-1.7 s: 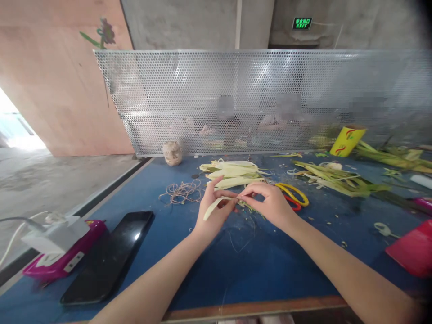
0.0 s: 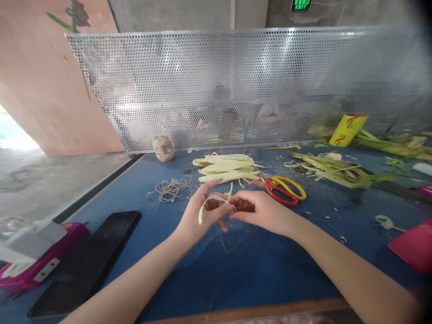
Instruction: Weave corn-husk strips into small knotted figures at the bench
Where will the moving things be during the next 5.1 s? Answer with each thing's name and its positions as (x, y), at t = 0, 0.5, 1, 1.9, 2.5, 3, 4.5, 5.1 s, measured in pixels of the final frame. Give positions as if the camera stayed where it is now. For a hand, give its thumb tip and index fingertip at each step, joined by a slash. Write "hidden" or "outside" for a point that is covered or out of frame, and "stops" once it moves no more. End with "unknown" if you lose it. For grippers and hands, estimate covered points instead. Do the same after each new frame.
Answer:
knotted corn-husk strips: (227, 202) (230, 210) (231, 212) (232, 205) (230, 201) (233, 202) (228, 200) (227, 197)
left hand: (237, 205)/(223, 178) (233, 209)/(222, 183) (234, 211)/(224, 185) (230, 205)/(219, 181) (224, 195)/(209, 177) (234, 209)/(207, 181) (234, 205)/(209, 173) (228, 199)/(209, 170)
right hand: (231, 215)/(233, 211) (235, 221)/(242, 225) (241, 227)/(251, 234) (230, 206)/(231, 214) (231, 205)/(230, 210) (230, 206)/(231, 206) (232, 211)/(231, 177) (236, 204)/(229, 175)

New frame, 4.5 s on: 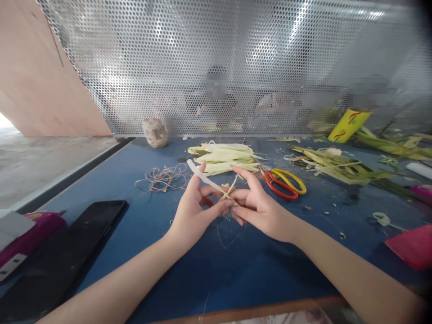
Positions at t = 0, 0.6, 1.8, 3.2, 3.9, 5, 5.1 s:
knotted corn-husk strips: (226, 195) (225, 191) (228, 200) (232, 206) (232, 201) (228, 201) (228, 200)
left hand: (233, 201)/(205, 164) (227, 194)/(205, 161) (219, 191)/(202, 161) (236, 219)/(218, 176) (235, 210)/(223, 184) (233, 208)/(219, 174) (234, 209)/(222, 174)
right hand: (231, 208)/(230, 169) (234, 199)/(228, 167) (229, 205)/(221, 192) (227, 210)/(232, 208) (233, 199)/(225, 201) (229, 201)/(216, 197) (229, 201)/(215, 199)

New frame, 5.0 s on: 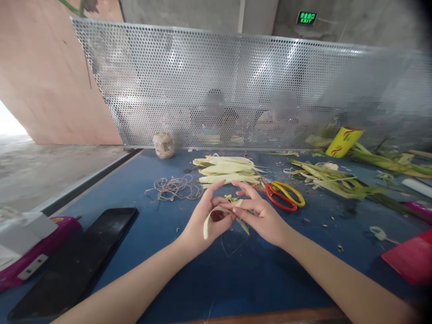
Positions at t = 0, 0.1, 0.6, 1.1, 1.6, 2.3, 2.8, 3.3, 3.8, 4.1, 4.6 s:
knotted corn-husk strips: (233, 210) (234, 209) (228, 208) (226, 202) (227, 201) (230, 206) (228, 206) (231, 206) (229, 203) (231, 206) (233, 207)
left hand: (238, 216)/(225, 185) (239, 217)/(228, 185) (233, 208)/(222, 191) (229, 207)/(218, 185) (231, 205)/(215, 180) (237, 212)/(222, 184) (231, 206)/(221, 186) (235, 210)/(223, 183) (231, 207)/(222, 187) (234, 210)/(224, 189) (234, 210)/(222, 187)
right hand: (234, 210)/(222, 206) (234, 209)/(222, 207) (240, 202)/(231, 185) (233, 220)/(228, 224) (237, 210)/(235, 211) (237, 206)/(238, 210) (236, 208)/(235, 212) (233, 205)/(237, 207) (240, 211)/(229, 209) (240, 214)/(234, 212) (237, 208)/(243, 214)

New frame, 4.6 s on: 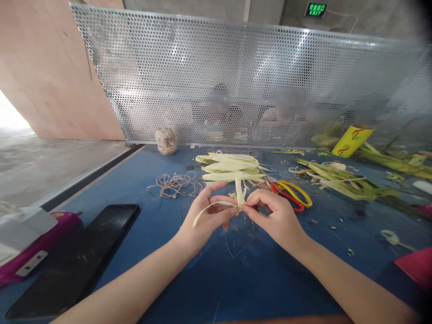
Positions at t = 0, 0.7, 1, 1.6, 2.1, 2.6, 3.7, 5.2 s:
knotted corn-husk strips: (238, 206) (237, 207) (236, 207) (235, 208) (236, 208) (236, 207) (245, 216) (243, 210)
right hand: (243, 208)/(249, 214) (241, 210)/(246, 209) (249, 210)/(245, 214) (247, 217)/(231, 212) (246, 215)/(239, 212) (244, 215)/(238, 210) (253, 221)/(232, 212) (250, 210)/(250, 216)

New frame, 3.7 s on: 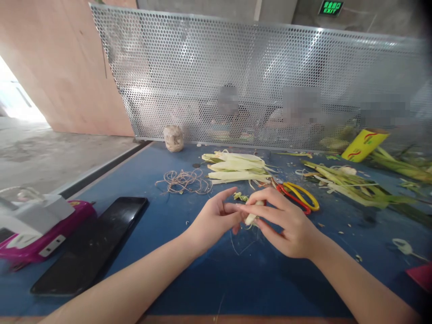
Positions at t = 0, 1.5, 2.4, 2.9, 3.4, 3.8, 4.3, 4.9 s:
left hand: (252, 211)/(239, 189) (248, 215)/(238, 183) (246, 219)/(239, 185) (244, 219)/(242, 183) (240, 217)/(241, 182) (243, 216)/(240, 180) (242, 218)/(243, 180) (242, 221)/(246, 182)
right hand: (260, 219)/(239, 209) (256, 209)/(257, 214) (257, 214)/(261, 221) (256, 211)/(258, 217) (255, 215)/(258, 222) (255, 214)/(247, 215) (256, 210)/(249, 209) (257, 216)/(249, 217)

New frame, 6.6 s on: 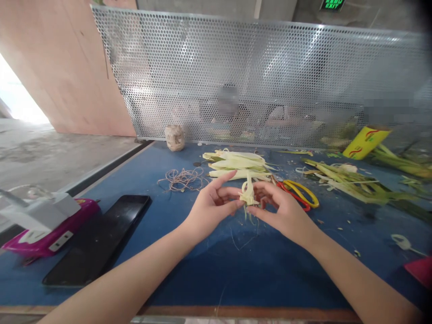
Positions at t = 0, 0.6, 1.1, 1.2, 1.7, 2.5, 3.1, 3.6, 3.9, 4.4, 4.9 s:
knotted corn-husk strips: (248, 197) (250, 197) (252, 195) (254, 194) (260, 194) (248, 200) (242, 195) (242, 197) (242, 196) (243, 202) (248, 204)
left hand: (247, 204)/(238, 173) (249, 206)/(229, 167) (248, 206)/(227, 163) (249, 209)/(230, 165) (252, 230)/(242, 181) (244, 199)/(229, 167) (233, 185)/(213, 161) (250, 205)/(226, 170) (248, 201)/(227, 171) (252, 208)/(230, 171) (255, 209)/(236, 177)
right hand: (248, 209)/(247, 190) (245, 208)/(249, 207) (244, 205)/(243, 204) (246, 201)/(244, 204) (259, 190)/(256, 188) (247, 207)/(237, 204) (250, 201)/(243, 188) (247, 205)/(242, 200) (249, 204)/(245, 183) (252, 198)/(248, 200) (254, 197)/(252, 206)

